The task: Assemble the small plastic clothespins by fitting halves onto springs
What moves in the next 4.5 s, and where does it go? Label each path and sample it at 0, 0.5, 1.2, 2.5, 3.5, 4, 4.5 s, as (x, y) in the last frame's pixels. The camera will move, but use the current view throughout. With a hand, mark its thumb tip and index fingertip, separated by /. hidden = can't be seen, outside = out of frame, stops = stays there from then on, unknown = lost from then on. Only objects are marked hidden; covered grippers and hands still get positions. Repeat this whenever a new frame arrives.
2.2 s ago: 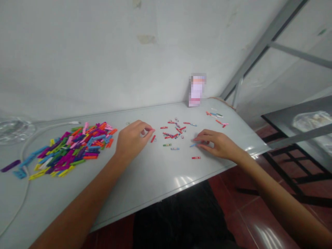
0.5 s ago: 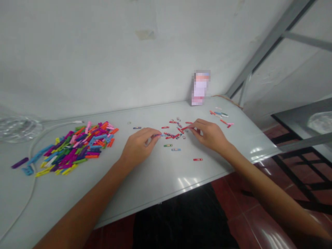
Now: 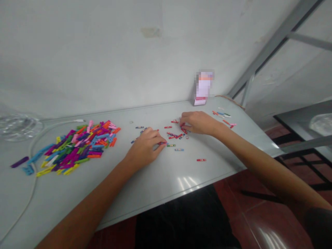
light blue clothespin half: (168, 145) (169, 137) (166, 138) (158, 130) (160, 133) stops
small metal spring: hidden (171, 136) hidden hidden (161, 132) stops
left hand: (165, 144)/(166, 145) (168, 142)/(169, 135) (168, 140)/(165, 137) (157, 131)/(155, 130) (162, 131)/(157, 131) (161, 132)/(157, 132) (161, 135)/(158, 132)
right hand: (185, 126)/(182, 128) (174, 136)/(173, 136) (169, 142)/(168, 141) (167, 134)/(167, 133) (162, 133)/(160, 133) (162, 135)/(160, 135) (163, 135)/(158, 134)

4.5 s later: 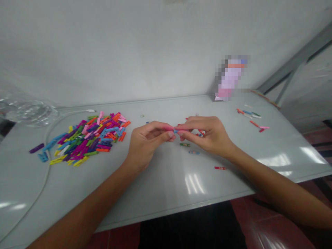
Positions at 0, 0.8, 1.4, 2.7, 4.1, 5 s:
left hand: (176, 134)/(171, 130) (176, 136)/(171, 133) (177, 138)/(174, 135) (177, 131)/(174, 135) (181, 133)/(173, 138) (176, 131)/(174, 131)
right hand: (178, 135)/(172, 133) (178, 135)/(173, 135) (175, 137)/(171, 136) (177, 130)/(175, 130) (172, 131)/(174, 138) (172, 128)/(174, 135)

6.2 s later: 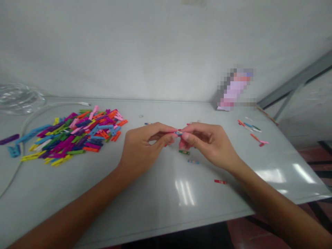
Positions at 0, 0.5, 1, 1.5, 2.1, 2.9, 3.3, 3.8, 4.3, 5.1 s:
light blue clothespin half: (179, 133) (180, 136) (184, 143) (184, 147) (184, 153) (185, 151) (187, 156) (188, 159) (188, 148) (181, 142)
small metal spring: (179, 131) hidden hidden hidden hidden hidden hidden hidden hidden (180, 142)
left hand: (174, 135)/(178, 133) (179, 140)/(180, 136) (186, 141)/(181, 145) (188, 141)/(182, 148) (188, 147)/(180, 151) (185, 144)/(181, 154) (185, 148)/(182, 160) (187, 151)/(180, 164) (184, 145)/(185, 148) (186, 145)/(178, 148)
right hand: (179, 135)/(179, 142) (184, 138)/(180, 139) (187, 144)/(180, 146) (188, 148)/(179, 153) (190, 151)/(180, 159) (188, 151)/(182, 155) (191, 150)/(184, 158) (194, 149)/(185, 162) (191, 147)/(184, 147) (189, 140)/(178, 143)

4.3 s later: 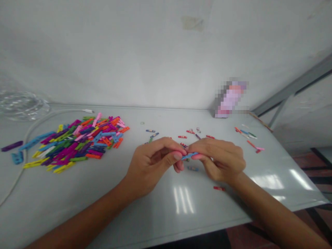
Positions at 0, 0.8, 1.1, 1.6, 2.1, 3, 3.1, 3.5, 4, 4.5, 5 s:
light blue clothespin half: (189, 156) (182, 150) (181, 151) (180, 143) (178, 144) (178, 144) (177, 144) (177, 143) (179, 145) stops
left hand: (185, 154)/(186, 156) (186, 152)/(179, 156) (187, 153)/(178, 158) (185, 146)/(176, 149) (181, 144)/(176, 148) (178, 145)/(176, 149) (177, 145)/(175, 149) (178, 145)/(175, 148) (183, 145)/(178, 148) (181, 146)/(177, 149) (184, 144)/(177, 147)
right hand: (191, 155)/(185, 155) (189, 148)/(179, 151) (192, 149)/(178, 151) (183, 145)/(177, 145) (182, 144)/(179, 145) (187, 144)/(180, 144) stops

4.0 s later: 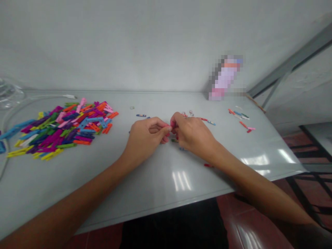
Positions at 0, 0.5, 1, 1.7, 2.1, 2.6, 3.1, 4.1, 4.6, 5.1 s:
light blue clothespin half: (171, 129) (171, 129) (172, 127) (171, 126) (170, 126) (172, 126) (169, 125) (164, 121) (167, 120) (167, 122)
left hand: (173, 128)/(169, 131) (172, 129)/(168, 132) (175, 126)/(168, 130) (174, 125)/(168, 128) (172, 124)/(168, 128) (171, 125)/(168, 128) (169, 121)/(166, 126) (171, 126)/(163, 123) (168, 123)/(168, 119) (165, 124)/(168, 123)
right hand: (179, 129)/(174, 126) (180, 129)/(174, 127) (179, 128)/(172, 127) (173, 130)/(173, 129) (169, 131)/(172, 128) (168, 131)/(172, 128) (163, 128)/(171, 122) (166, 126)/(163, 123) (169, 123)/(164, 125) (171, 125)/(166, 125)

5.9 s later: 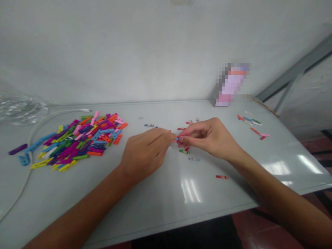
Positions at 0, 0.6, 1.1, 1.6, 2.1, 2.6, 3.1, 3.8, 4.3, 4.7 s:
light blue clothespin half: (177, 140) (179, 137) (178, 139) (177, 140) (179, 142) (174, 135) stops
left hand: (170, 139)/(177, 141) (168, 137)/(177, 140) (168, 138)/(174, 141) (166, 138)/(175, 143) (167, 139)/(175, 143) (172, 135)/(174, 136) (174, 136)/(171, 130) (181, 136)/(175, 133) (182, 138)/(175, 139) (183, 140)/(176, 139)
right hand: (177, 142)/(178, 140) (180, 140)/(177, 135) (179, 140)/(177, 143) (178, 140)/(176, 143) (177, 143)/(175, 139) (179, 138)/(178, 133) (177, 142)/(178, 135) (176, 137)/(179, 139) (173, 145)/(177, 128) (174, 136)/(168, 133)

